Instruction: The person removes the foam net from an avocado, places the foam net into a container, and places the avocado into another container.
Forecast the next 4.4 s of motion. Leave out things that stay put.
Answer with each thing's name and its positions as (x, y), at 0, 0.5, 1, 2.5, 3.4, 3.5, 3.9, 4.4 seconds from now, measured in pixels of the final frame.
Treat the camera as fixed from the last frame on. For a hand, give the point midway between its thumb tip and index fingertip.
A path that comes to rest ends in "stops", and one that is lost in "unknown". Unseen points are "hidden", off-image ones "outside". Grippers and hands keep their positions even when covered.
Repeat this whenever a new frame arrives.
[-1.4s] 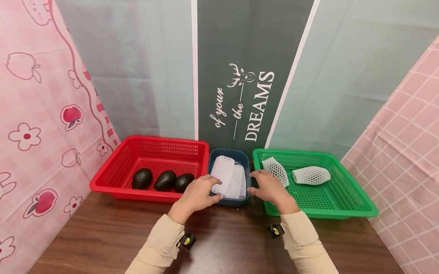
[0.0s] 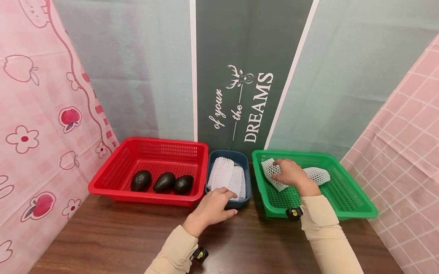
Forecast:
left hand: (241, 206) (246, 212) (256, 215) (262, 227) (257, 220) (253, 220) (245, 217) (236, 214)
right hand: (277, 171) (279, 166) (280, 162) (279, 169) (285, 165) (282, 167) (280, 171) (279, 173)

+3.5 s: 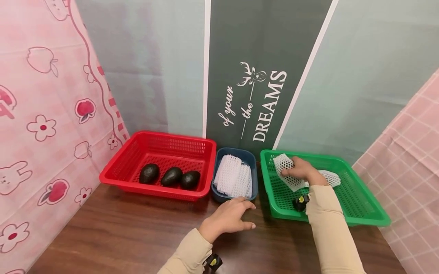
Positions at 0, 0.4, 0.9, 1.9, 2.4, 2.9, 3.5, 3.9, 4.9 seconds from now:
dark green avocado: (288, 171) (285, 174) (284, 176) (272, 183) (260, 191) (250, 196) (237, 205) (231, 210) (224, 218)
white foam net: (288, 172) (285, 174) (284, 177) (270, 184) (260, 191) (249, 196) (236, 205) (230, 210) (223, 218)
left hand: (259, 220) (250, 217) (242, 213) (224, 214) (216, 215) (213, 216) stops
right hand: (291, 168) (288, 172) (287, 174) (276, 183) (264, 191) (254, 196) (242, 206) (237, 212) (231, 219)

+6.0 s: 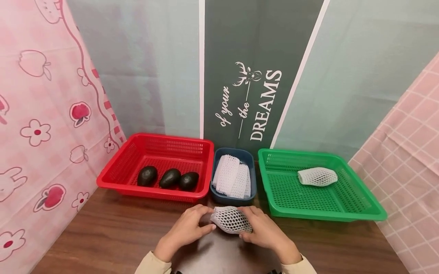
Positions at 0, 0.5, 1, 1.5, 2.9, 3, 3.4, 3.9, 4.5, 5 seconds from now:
dark green avocado: (231, 220) (232, 220) (233, 220) (233, 220) (225, 222) (223, 222) (222, 220) (221, 220) (222, 225) (222, 224)
left hand: (218, 223) (217, 215) (223, 216) (225, 219) (222, 225) (222, 225) (220, 224) (219, 224) (220, 225) (224, 226)
right hand: (243, 224) (250, 225) (249, 223) (249, 222) (249, 225) (251, 226) (254, 226) (254, 226) (248, 226) (243, 227)

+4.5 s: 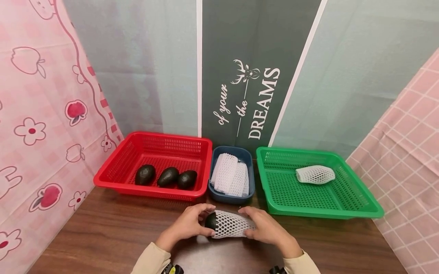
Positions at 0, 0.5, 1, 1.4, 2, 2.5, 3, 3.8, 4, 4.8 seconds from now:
dark green avocado: (220, 224) (220, 223) (220, 223) (218, 223) (215, 223) (213, 224) (207, 223) (199, 217) (196, 216) (188, 217)
white foam net: (233, 225) (231, 225) (231, 225) (233, 225) (235, 224) (235, 225) (242, 223) (242, 202) (244, 189) (244, 170)
left hand: (219, 224) (222, 224) (222, 224) (220, 223) (216, 223) (219, 227) (213, 226) (204, 220) (200, 220) (193, 220)
right hand: (247, 224) (241, 226) (243, 226) (245, 225) (248, 224) (249, 227) (256, 223) (257, 204) (256, 190) (253, 171)

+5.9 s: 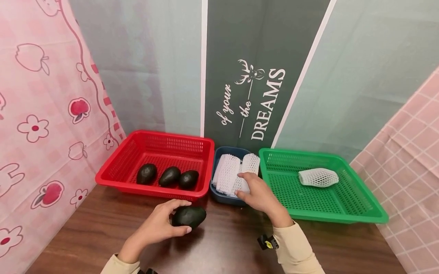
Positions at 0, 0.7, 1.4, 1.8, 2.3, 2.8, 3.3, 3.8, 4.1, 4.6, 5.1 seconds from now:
dark green avocado: (189, 217) (188, 203) (185, 185) (183, 178) (193, 169) stops
left hand: (194, 219) (191, 205) (189, 187) (187, 178) (183, 178) (189, 183) (197, 187) (203, 187) (209, 188) (218, 191) (224, 196)
right hand: (242, 185) (229, 191) (221, 194) (216, 192) (218, 193) (224, 195) (232, 191) (243, 188) (249, 186) (262, 182) (272, 179)

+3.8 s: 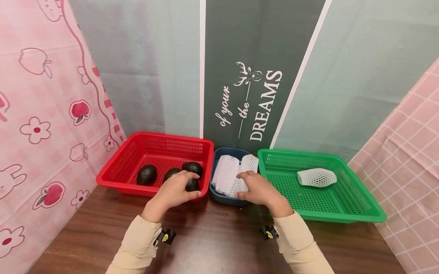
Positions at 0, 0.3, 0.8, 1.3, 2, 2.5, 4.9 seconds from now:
left hand: (202, 187) (208, 188) (217, 191) (223, 195) (233, 201) (239, 205) (257, 225)
right hand: (241, 188) (248, 186) (260, 181) (270, 178) (283, 176) (291, 172) (332, 182)

